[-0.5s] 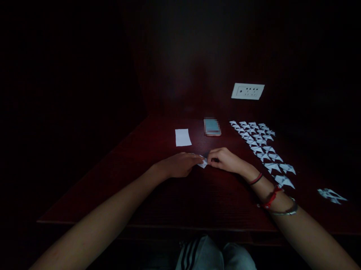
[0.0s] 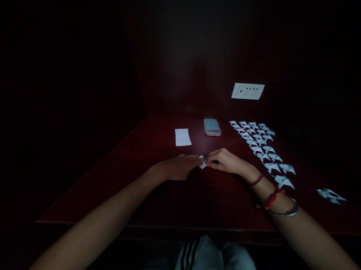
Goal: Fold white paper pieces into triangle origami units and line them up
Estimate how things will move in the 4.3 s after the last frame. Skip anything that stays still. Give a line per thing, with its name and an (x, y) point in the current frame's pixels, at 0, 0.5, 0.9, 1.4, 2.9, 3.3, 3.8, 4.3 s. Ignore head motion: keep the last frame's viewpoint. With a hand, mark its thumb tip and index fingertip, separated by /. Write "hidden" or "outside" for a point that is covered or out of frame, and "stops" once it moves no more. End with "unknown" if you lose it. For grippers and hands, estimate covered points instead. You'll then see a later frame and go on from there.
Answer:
right hand: (210, 165)/(209, 169) (210, 167)/(207, 171) (210, 167)/(207, 167) (210, 165)/(208, 168) (214, 168)/(208, 171) (216, 161)/(210, 161) (211, 162)/(207, 164) (209, 158)/(208, 161)

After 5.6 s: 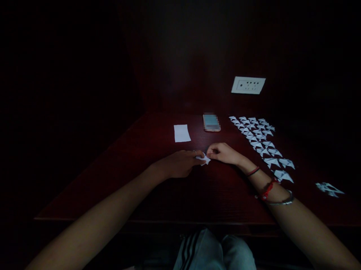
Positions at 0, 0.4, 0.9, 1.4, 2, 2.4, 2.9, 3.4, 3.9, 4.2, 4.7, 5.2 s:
left hand: (192, 166)/(208, 164) (193, 166)/(209, 164) (193, 165)/(208, 164) (193, 165)/(207, 164) (193, 164)/(207, 164) (193, 165)/(207, 163) (195, 161)/(206, 161) (195, 160)/(206, 161) (198, 162)/(205, 159) (200, 162)/(205, 161) (198, 165)/(205, 162) (201, 167)/(207, 159)
right hand: (209, 156)/(209, 158) (209, 156)/(208, 158) (209, 155)/(209, 154) (212, 158)/(205, 161) (214, 158)/(206, 161) (215, 156)/(205, 157) (215, 158)/(204, 158) (216, 157)/(208, 159) (214, 157)/(207, 156) (217, 156)/(206, 157) (220, 157)/(210, 160) (215, 158)/(210, 158)

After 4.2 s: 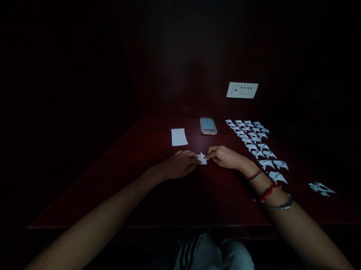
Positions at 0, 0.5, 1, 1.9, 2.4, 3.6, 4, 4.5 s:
left hand: (197, 166)/(202, 165) (195, 168)/(202, 165) (198, 170)/(203, 163) (196, 168)/(202, 163) (196, 167)/(203, 163) (193, 160)/(197, 156) (195, 163)/(202, 159) (197, 164)/(204, 160)
right hand: (214, 159)/(203, 160) (216, 160)/(207, 164) (212, 161)/(207, 161) (209, 161)/(206, 163) (206, 155)/(207, 158) stops

